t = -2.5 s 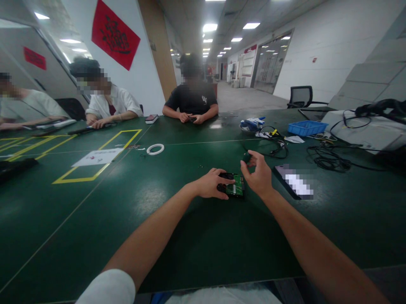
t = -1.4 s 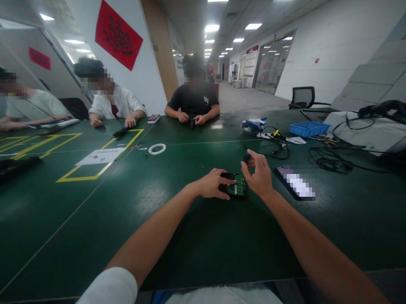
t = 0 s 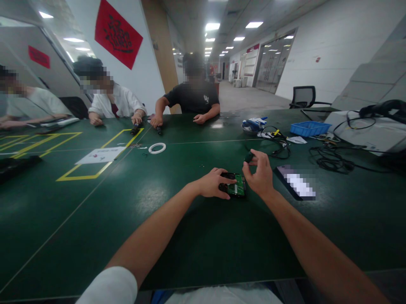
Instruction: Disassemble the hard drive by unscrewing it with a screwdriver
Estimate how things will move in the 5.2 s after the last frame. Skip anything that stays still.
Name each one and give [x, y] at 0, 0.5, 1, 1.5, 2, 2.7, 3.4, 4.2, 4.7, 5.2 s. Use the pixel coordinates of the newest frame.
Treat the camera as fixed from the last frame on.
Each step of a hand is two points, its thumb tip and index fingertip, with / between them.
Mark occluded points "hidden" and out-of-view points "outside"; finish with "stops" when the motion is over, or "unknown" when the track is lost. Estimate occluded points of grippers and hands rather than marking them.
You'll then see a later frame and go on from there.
hard drive with green circuit board: [233, 185] [232, 185] [233, 186] [222, 180] [218, 181] stops
screwdriver with dark green handle: [249, 157] [248, 157] [257, 158] [256, 158] [249, 161] [249, 161] [249, 160] [252, 162] [248, 171] [242, 187]
left hand: [229, 199]/[236, 182] [229, 198]/[236, 182] [229, 199]/[236, 182] [220, 191]/[224, 173] [195, 163]/[197, 163] [201, 165]/[201, 166] [200, 165]/[201, 167] stops
right hand: [246, 163]/[251, 150] [246, 164]/[251, 150] [249, 161]/[259, 149] [250, 161]/[256, 149] [245, 164]/[248, 151] [244, 163]/[248, 151] [243, 163]/[247, 151] [246, 162]/[245, 157] unknown

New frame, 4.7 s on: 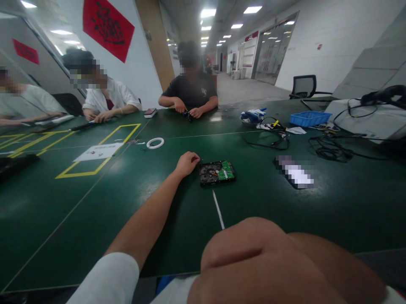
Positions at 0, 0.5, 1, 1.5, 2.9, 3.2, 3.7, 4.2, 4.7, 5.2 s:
screwdriver with dark green handle: [246, 159] [240, 174] [239, 164] [235, 167] [236, 169] [236, 171] [235, 171] [240, 165] [246, 156] [268, 151]
left hand: [197, 159]/[198, 160] [196, 157]/[198, 158] [199, 152]/[199, 150] [226, 159]/[224, 158] [224, 174]/[226, 166] [222, 186]/[226, 172] [221, 185]/[227, 172] [221, 185]/[226, 170] stops

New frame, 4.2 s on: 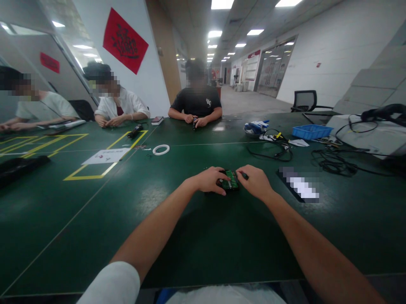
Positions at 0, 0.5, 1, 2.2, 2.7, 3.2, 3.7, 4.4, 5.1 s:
screwdriver with dark green handle: [244, 176] [251, 167] [272, 163] [251, 165] [250, 162] [245, 163] stops
right hand: [238, 173]/[238, 175] [249, 156]/[250, 168] [269, 168]/[271, 165] [243, 165]/[249, 158] [243, 168]/[251, 151] [240, 169]/[246, 153] [239, 169]/[245, 154] [241, 168]/[245, 152] [241, 168]/[245, 156]

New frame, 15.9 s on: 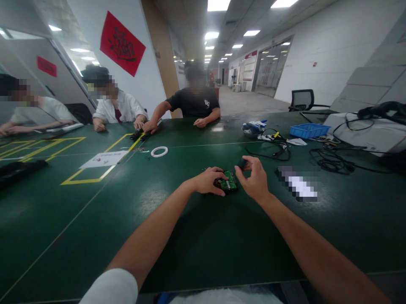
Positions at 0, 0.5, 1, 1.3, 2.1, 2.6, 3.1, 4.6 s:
left hand: [223, 196]/[228, 179] [224, 195]/[226, 179] [200, 166]/[207, 165] [201, 169]/[204, 168] [201, 168]/[202, 169] [201, 167]/[201, 168] [201, 165]/[202, 166] [231, 184]/[232, 187]

